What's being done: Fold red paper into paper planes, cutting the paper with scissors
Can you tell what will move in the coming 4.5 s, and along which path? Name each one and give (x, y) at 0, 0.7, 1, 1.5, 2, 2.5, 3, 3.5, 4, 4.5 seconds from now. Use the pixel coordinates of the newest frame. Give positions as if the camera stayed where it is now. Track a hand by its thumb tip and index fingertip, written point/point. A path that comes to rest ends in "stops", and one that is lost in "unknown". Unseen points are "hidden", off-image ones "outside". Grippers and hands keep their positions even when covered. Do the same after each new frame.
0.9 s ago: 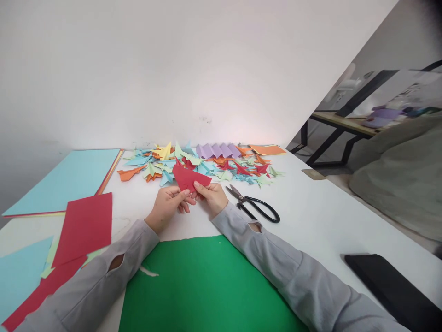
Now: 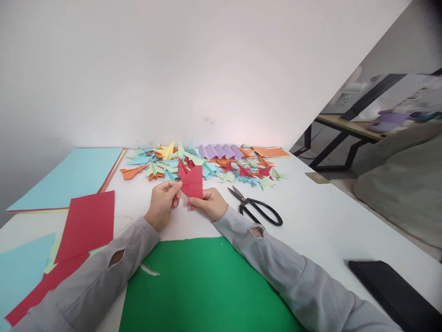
folded red paper: (193, 183) (193, 198) (188, 199) (190, 201) (192, 217) (195, 221) (196, 216) (194, 220) (196, 215) (196, 213)
left hand: (183, 181)/(178, 192) (186, 185)/(180, 194) (186, 183)/(182, 191) (192, 190)/(190, 195) (196, 206)/(194, 210) (198, 210)/(193, 212) (198, 203)/(197, 210) (198, 206)/(189, 213) (196, 199)/(192, 208) (196, 197)/(184, 207)
right hand: (186, 199)/(188, 206) (191, 193)/(190, 192) (199, 184)/(194, 199) (191, 193)/(193, 195) (186, 198)/(201, 211) (187, 201)/(199, 212) (190, 196)/(199, 208) (187, 205)/(204, 211) (190, 195)/(199, 207) (192, 193)/(199, 205)

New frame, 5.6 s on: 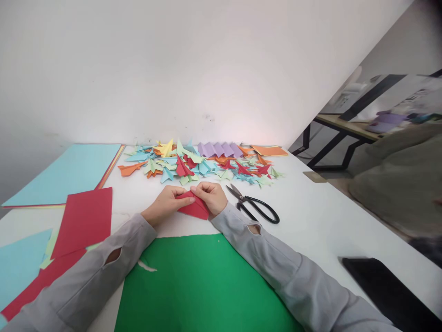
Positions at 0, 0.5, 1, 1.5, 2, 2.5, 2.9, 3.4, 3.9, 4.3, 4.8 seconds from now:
left hand: (198, 200)/(192, 205) (198, 203)/(193, 207) (198, 203)/(195, 207) (197, 203)/(194, 205) (194, 197)/(192, 201) (190, 188)/(184, 199) (192, 191)/(187, 203) (199, 199)/(190, 203) (199, 199)/(192, 204) stops
right hand: (190, 187)/(196, 197) (184, 194)/(198, 206) (192, 185)/(199, 204) (186, 192)/(198, 205) (188, 190)/(196, 202) (184, 196)/(195, 202) (186, 197)/(198, 203) (195, 182)/(195, 198) (193, 184)/(198, 200) (197, 179)/(198, 198) (200, 177)/(198, 196)

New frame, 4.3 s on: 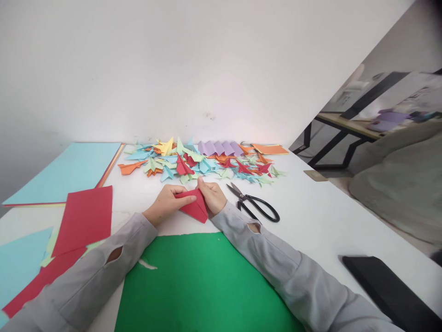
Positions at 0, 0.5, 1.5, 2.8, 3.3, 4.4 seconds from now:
folded red paper: (194, 204) (194, 202) (191, 206) (184, 194) (182, 191) (188, 203)
left hand: (199, 197)/(190, 204) (196, 195)/(190, 200) (195, 198)/(196, 200) (188, 183)/(188, 187) (186, 181)/(185, 185) (193, 194)/(191, 197)
right hand: (197, 178)/(198, 197) (200, 175)/(198, 194) (191, 184)/(195, 201) (184, 191)/(194, 207) (185, 189)/(203, 205) (186, 190)/(196, 206)

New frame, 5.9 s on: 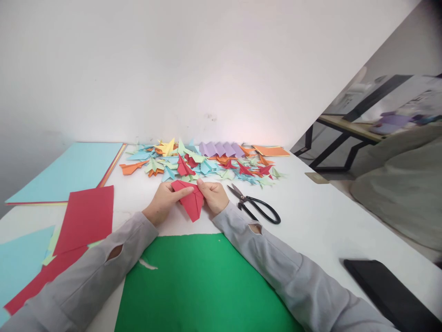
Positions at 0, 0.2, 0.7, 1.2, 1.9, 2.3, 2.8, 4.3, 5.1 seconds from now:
folded red paper: (190, 198) (186, 199) (187, 199) (181, 192) (182, 187) (184, 188) (189, 199) (195, 184) (193, 194)
right hand: (197, 179)/(200, 200) (188, 191)/(190, 204) (186, 195)/(182, 199) (181, 201)/(194, 205) (189, 189)/(192, 192) (191, 186)/(194, 185) (192, 187)/(192, 185) (192, 186)/(192, 182) (192, 188)/(193, 187)

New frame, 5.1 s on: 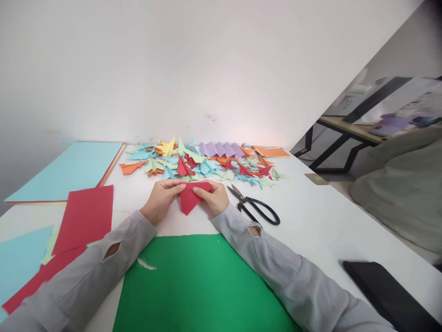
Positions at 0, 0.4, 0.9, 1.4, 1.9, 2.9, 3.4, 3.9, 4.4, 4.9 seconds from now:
left hand: (187, 185)/(188, 183) (188, 185)/(192, 184) (191, 189)/(195, 185) (193, 193)/(193, 185) (194, 195)/(193, 189) (194, 193)/(191, 187) (191, 190)/(190, 186) stops

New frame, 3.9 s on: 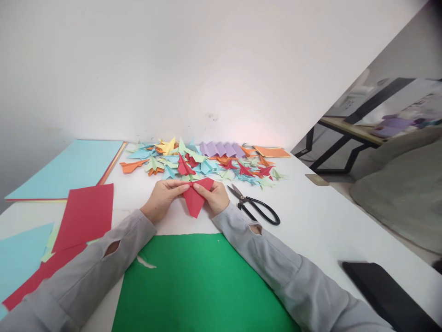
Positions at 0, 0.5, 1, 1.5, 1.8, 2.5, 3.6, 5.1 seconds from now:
folded red paper: (195, 196) (195, 195) (196, 196) (197, 195) (197, 196) (193, 196) (194, 198) (193, 206)
left hand: (190, 185)/(191, 182) (190, 186)/(191, 182) (190, 187)/(190, 186) (191, 186)/(191, 188) (190, 185)/(192, 187) (189, 185)/(190, 184) (189, 184)/(187, 188) (193, 188)/(187, 195)
right hand: (194, 184)/(192, 186) (194, 184)/(192, 186) (191, 187)/(190, 186) (191, 185)/(192, 189) (191, 187)/(192, 187) (193, 185)/(193, 188) (192, 185)/(194, 187) (186, 195)/(192, 199)

